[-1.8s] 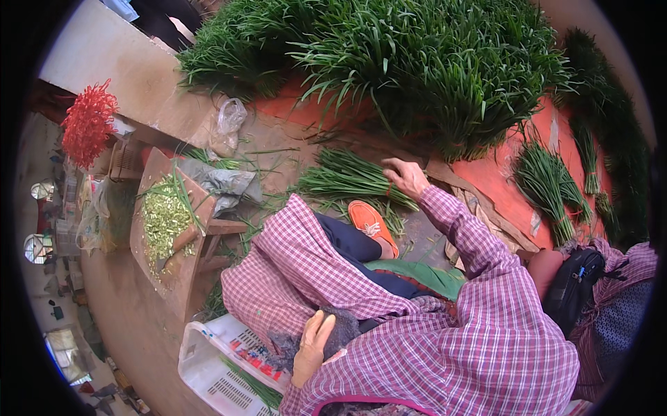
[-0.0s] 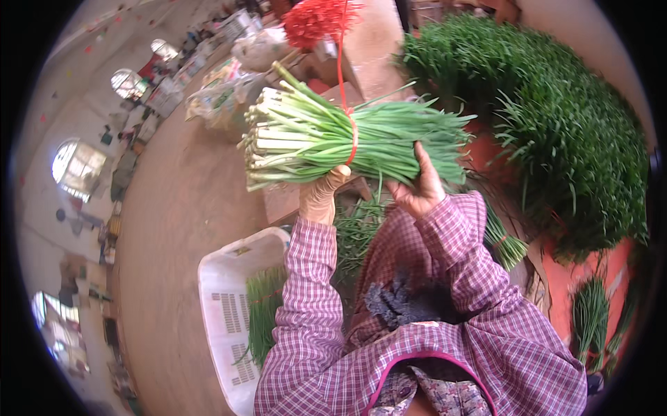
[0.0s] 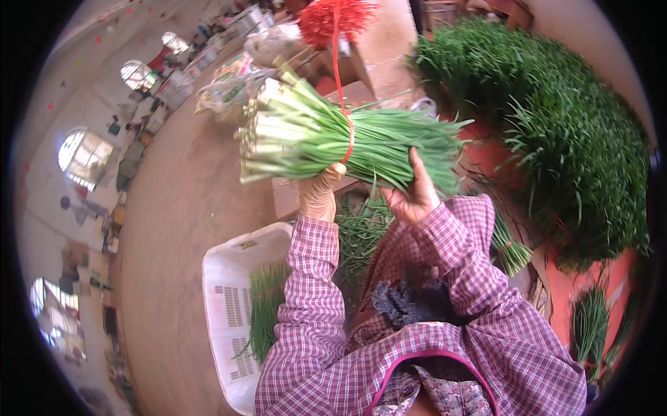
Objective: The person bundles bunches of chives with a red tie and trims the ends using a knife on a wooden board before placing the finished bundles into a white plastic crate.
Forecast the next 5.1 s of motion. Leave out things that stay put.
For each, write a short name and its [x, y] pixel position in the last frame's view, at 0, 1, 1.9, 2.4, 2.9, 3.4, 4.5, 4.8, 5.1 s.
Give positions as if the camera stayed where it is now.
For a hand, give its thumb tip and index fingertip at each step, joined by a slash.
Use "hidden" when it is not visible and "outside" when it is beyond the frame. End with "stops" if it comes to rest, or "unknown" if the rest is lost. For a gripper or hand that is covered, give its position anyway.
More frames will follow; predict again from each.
bundle of green chives with red tie: [346, 140] [272, 206] [270, 217] [272, 218] [273, 217] [272, 213] [295, 299] [303, 311] [303, 318]
knife with wooden handle: hidden [338, 166] [327, 169] [324, 179] [320, 177] [331, 143] [322, 175] stops
dark gray cloth: [415, 304] [415, 304] [415, 304] [415, 304] [415, 304] [415, 304] [333, 275] [338, 269] [278, 240]
left hand: [347, 168]/[325, 135] [288, 209]/[272, 179] [314, 198]/[291, 173] [313, 196]/[294, 178] [313, 195]/[295, 178] [310, 196]/[283, 163] [305, 285]/[297, 244] [299, 297]/[301, 270] [278, 299]/[307, 285]
right hand: [415, 151]/[385, 157] [332, 181]/[333, 171] [339, 186]/[336, 168] [340, 195]/[344, 188] [334, 187]/[336, 180] [338, 154]/[339, 148] [317, 243]/[302, 236] [311, 220]/[306, 214] [288, 250]/[283, 237]

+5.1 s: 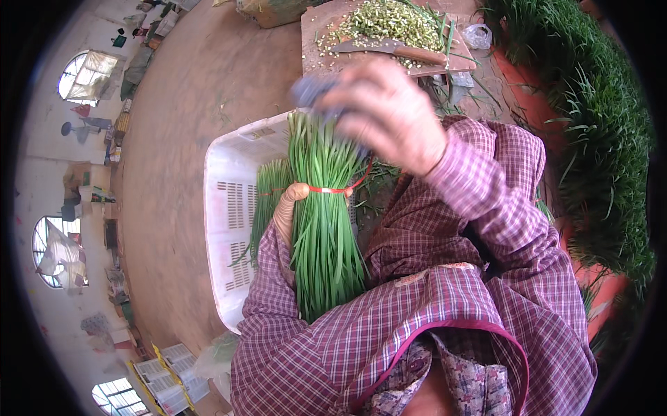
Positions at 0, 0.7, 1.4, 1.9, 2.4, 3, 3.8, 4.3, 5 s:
bundle of green chives with red tie: [323, 218] [340, 217] [329, 201] [313, 192] [236, 129] [310, 103] [294, 108] [301, 106] [308, 98]
dark gray cloth: [331, 104] [338, 112] [470, 205] [461, 222] stops
left hand: [306, 189]/[340, 177] [310, 202]/[356, 177] [315, 189]/[335, 152] [305, 178]/[302, 140] [289, 144]/[313, 100] [284, 179]/[296, 165] [330, 145]/[318, 122] [327, 147]/[316, 124] [337, 147]/[322, 123]
right hand: [342, 121]/[337, 103] [352, 124]/[343, 112] [475, 228]/[472, 214] [409, 41]/[411, 50] [334, 141]/[323, 56] [362, 139]/[336, 121] [307, 99]/[304, 86] [346, 86]/[344, 82] [362, 49]/[354, 63]

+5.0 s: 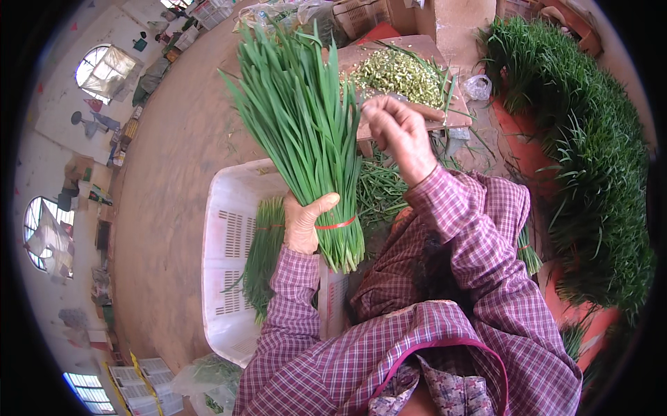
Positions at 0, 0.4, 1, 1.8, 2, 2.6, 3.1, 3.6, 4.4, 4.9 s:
bundle of green chives with red tie: [313, 151] [327, 144] [331, 159] [336, 165] [339, 165] [336, 168] [335, 169] [337, 168] [334, 158] [389, 133]
left hand: [336, 198]/[323, 174] [348, 194]/[332, 171] [324, 185]/[315, 169] [341, 191]/[325, 178] [342, 193]/[328, 179] [338, 192]/[320, 178] [339, 191]/[323, 176] [342, 190]/[324, 176] [329, 181]/[315, 168] [354, 145]/[317, 88]
right hand: [364, 113]/[356, 124] [346, 148]/[372, 99] [365, 128]/[372, 111] [346, 122]/[356, 107] [348, 122]/[360, 108] [380, 61]/[373, 70] [376, 121]/[372, 114] [371, 133]/[374, 121] [434, 79]/[434, 77] [380, 173]/[378, 152]

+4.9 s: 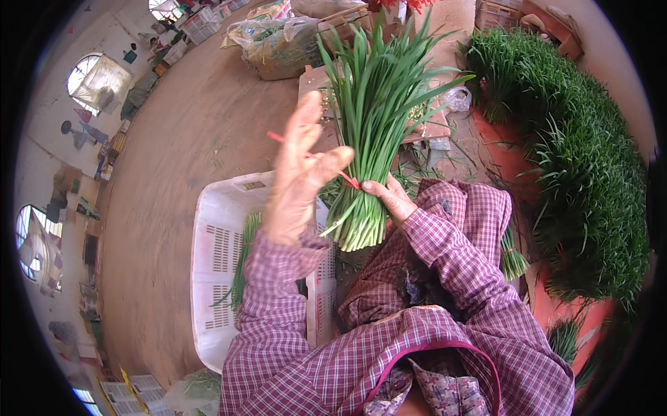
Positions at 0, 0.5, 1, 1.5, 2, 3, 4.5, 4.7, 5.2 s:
bundle of green chives with red tie: [370, 146] [337, 179] [322, 158] [331, 169] [328, 174] [231, 228] [280, 280] stops
bundle of green chives with red tie: [511, 253] [511, 253] [511, 253] hidden hidden hidden hidden hidden [500, 220]
dark gray cloth: [422, 286] [422, 286] [422, 286] [422, 286] [422, 286] [422, 286] [422, 286] [438, 270] [442, 269]
left hand: [337, 154]/[303, 103] [319, 184]/[338, 174] [333, 187]/[323, 168] [345, 196]/[331, 177] [330, 198]/[319, 181] [235, 259]/[209, 223] [277, 321]/[258, 313] [277, 310]/[260, 301] [220, 255]/[204, 247]
right hand: [362, 184]/[360, 164] [366, 197]/[343, 203] [330, 158]/[334, 143] [324, 150]/[318, 135] [388, 63]/[378, 67] [282, 205]/[288, 182] [352, 245]/[352, 229] [474, 206]/[472, 191] [499, 257]/[521, 240]

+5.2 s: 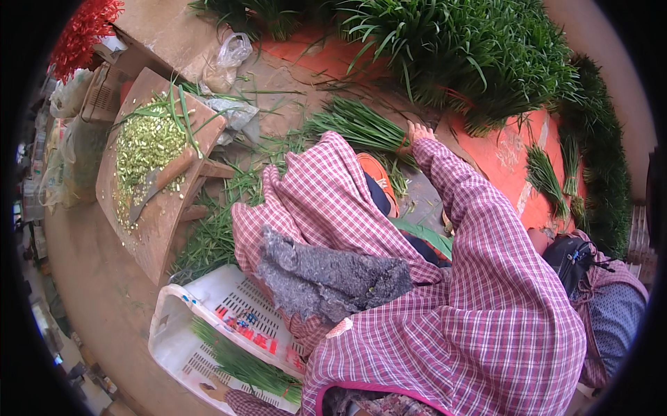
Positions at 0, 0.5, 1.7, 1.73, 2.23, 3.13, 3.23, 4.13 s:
bundle of green chives with red tie: [370, 129] [375, 119] [153, 347] [157, 348] [164, 347] [180, 345] [180, 343] [184, 339]
left hand: [212, 375]/[199, 381] [179, 323]/[161, 314] [204, 377]/[172, 349] [207, 377]/[174, 348] [222, 377]/[188, 353] [223, 376]/[189, 346] [224, 375]/[191, 346] [227, 370]/[197, 342]
right hand: [401, 154]/[410, 120] [396, 153]/[401, 121] [68, 319]/[64, 292] [60, 325]/[56, 296] [108, 314]/[104, 290] [138, 315]/[138, 296] [116, 295]/[123, 280] [99, 258]/[105, 247]

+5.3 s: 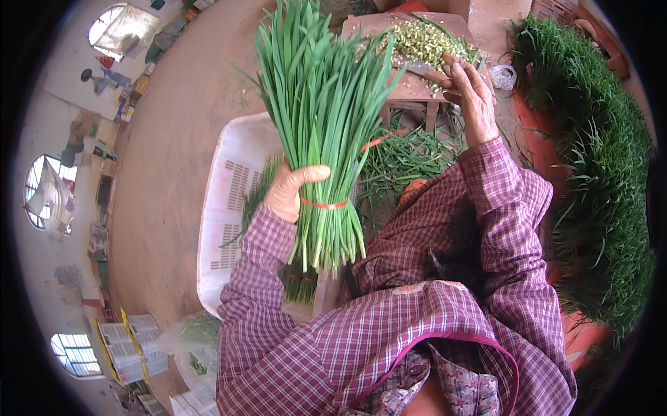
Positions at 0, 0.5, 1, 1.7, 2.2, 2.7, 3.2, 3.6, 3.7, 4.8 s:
bundle of green chives with red tie: [323, 140] [347, 108] [341, 114] [289, 151] [271, 232] [275, 242] [278, 245] [276, 244] stops
left hand: [325, 171]/[329, 143] [287, 103]/[287, 91] [293, 146]/[322, 138] [296, 179]/[282, 140] [274, 266]/[264, 244] [300, 276]/[266, 260] [297, 281]/[266, 261] [298, 278]/[267, 258] [286, 270]/[261, 249] [267, 238]/[266, 235]
right hand: [451, 65]/[441, 61] [349, 115]/[342, 113] [365, 91]/[327, 105] [282, 136]/[284, 133] [353, 168]/[349, 156] [368, 182]/[361, 172] [378, 196]/[374, 188] [387, 191]/[383, 181] [397, 190]/[393, 179] [409, 188]/[406, 179]

